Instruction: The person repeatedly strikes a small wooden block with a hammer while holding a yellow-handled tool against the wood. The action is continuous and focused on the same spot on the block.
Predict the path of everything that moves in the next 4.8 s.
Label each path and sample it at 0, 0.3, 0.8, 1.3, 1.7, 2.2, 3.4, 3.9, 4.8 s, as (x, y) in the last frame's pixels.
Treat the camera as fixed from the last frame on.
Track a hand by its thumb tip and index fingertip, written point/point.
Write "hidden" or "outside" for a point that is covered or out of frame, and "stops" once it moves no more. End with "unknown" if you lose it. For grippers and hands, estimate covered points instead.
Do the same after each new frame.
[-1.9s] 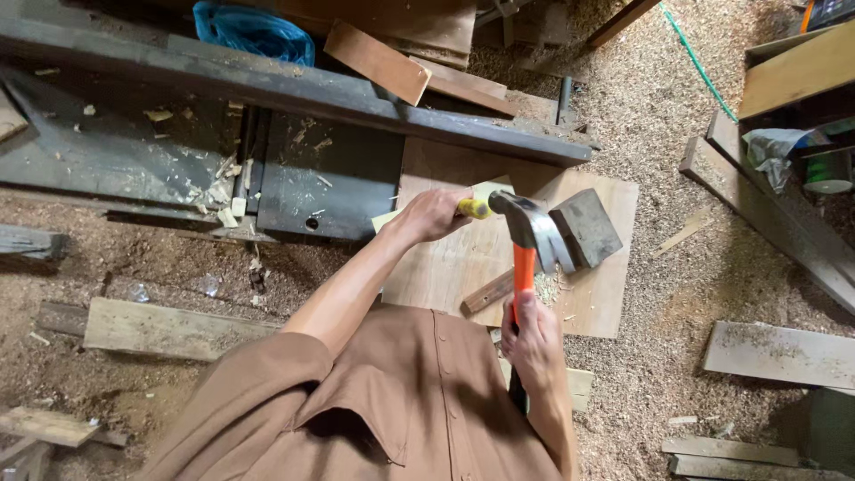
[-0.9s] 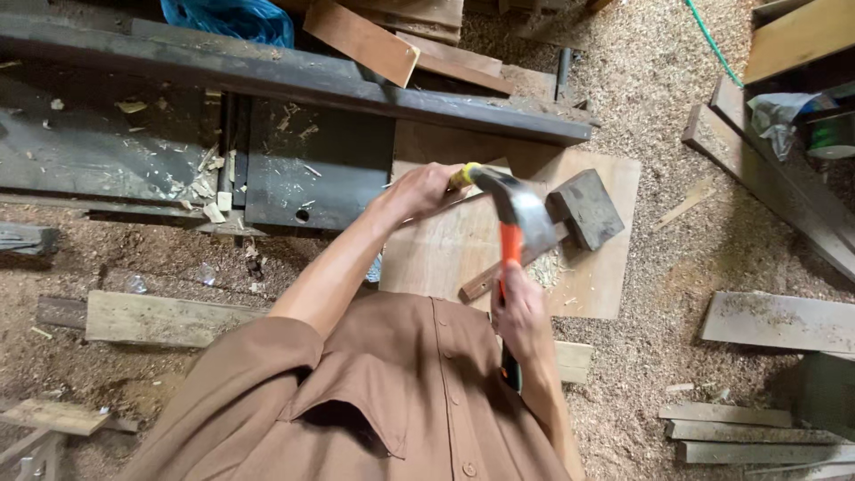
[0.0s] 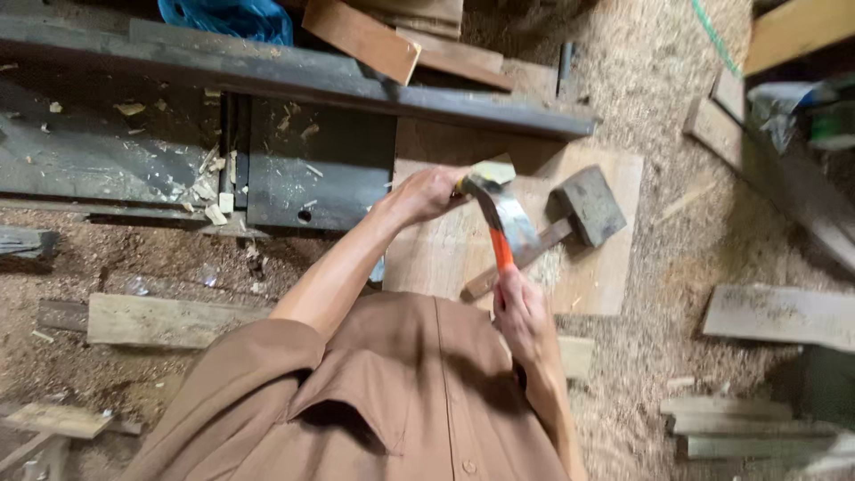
claw hammer with orange and black handle: (501, 246) (508, 235) (539, 246) (533, 248) (539, 249) (500, 234) (508, 232) (523, 232) (531, 247)
yellow-handled chisel: (460, 187) (463, 184) (457, 157) (459, 176) (456, 159) (456, 185) (460, 184) stops
left hand: (474, 197)/(484, 183) (473, 197)/(477, 185) (470, 179)/(460, 176) (467, 191)/(462, 174) (470, 175)/(456, 162) (474, 194)/(470, 183) (475, 194)/(465, 186) (474, 188)/(471, 175) (473, 193)/(471, 184)
right hand: (515, 270)/(501, 303) (520, 268)/(503, 309) (548, 275)/(517, 294) (548, 280)/(512, 298) (558, 282)/(514, 296) (512, 264)/(499, 297) (513, 262)/(502, 299) (530, 266)/(508, 293) (537, 275)/(514, 304)

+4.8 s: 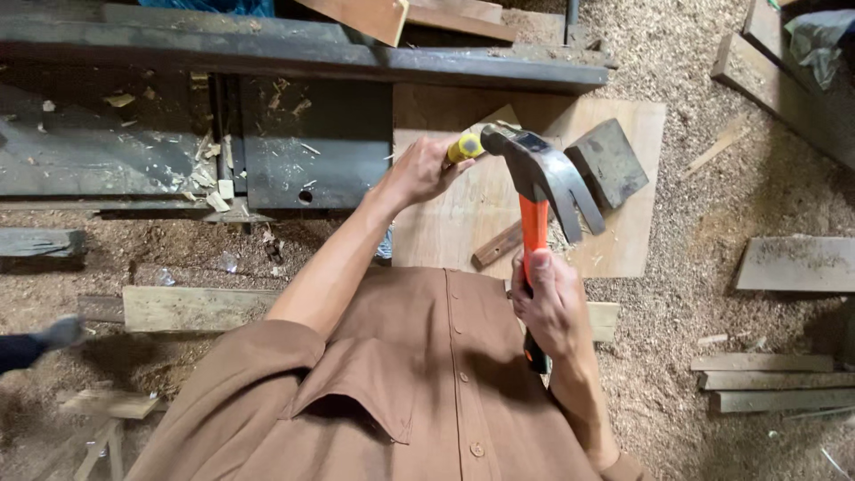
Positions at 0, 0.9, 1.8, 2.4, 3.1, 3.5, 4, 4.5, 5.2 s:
claw hammer with orange and black handle: (534, 219) (515, 213) (500, 215) (523, 227) (515, 237) (536, 229) (502, 214) (503, 227) (519, 228)
yellow-handled chisel: (462, 148) (459, 154) (450, 159) (452, 160) (458, 168) (454, 164) (449, 159) (451, 157) (453, 163)
left hand: (472, 162)/(470, 152) (471, 164)/(470, 151) (464, 167)/(465, 155) (455, 170)/(458, 156) (464, 178)/(460, 168) (459, 174)/(458, 163) stops
right hand: (541, 250)/(518, 281) (522, 241)/(507, 275) (513, 245)/(499, 278) (531, 256)/(504, 275) (517, 263)/(496, 291) (535, 257)/(510, 257) (509, 249)/(492, 262) (505, 252)/(484, 259) (520, 245)/(493, 246)

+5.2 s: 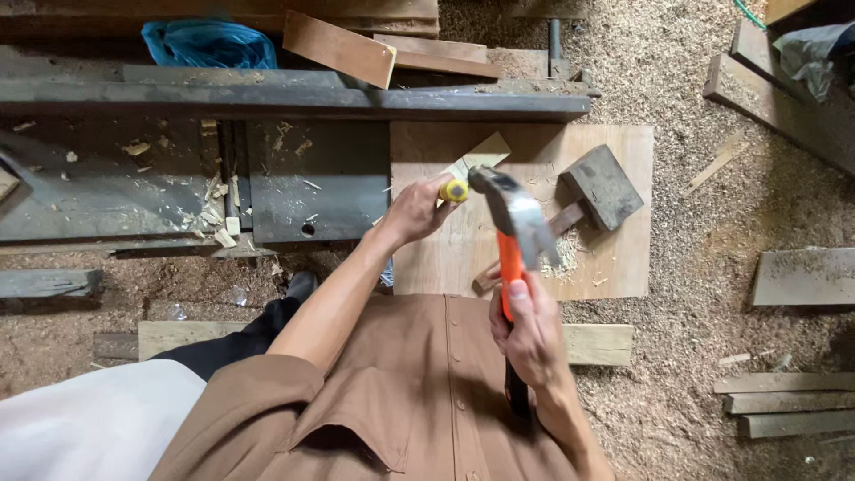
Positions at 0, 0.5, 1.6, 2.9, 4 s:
claw hammer with orange and black handle: (510, 253) (491, 255) (499, 246) (492, 251) (502, 242)
right hand: (512, 270)/(487, 270) (497, 278)/(484, 293) (504, 275)/(493, 291) (497, 276)/(487, 292) (505, 267)/(495, 284)

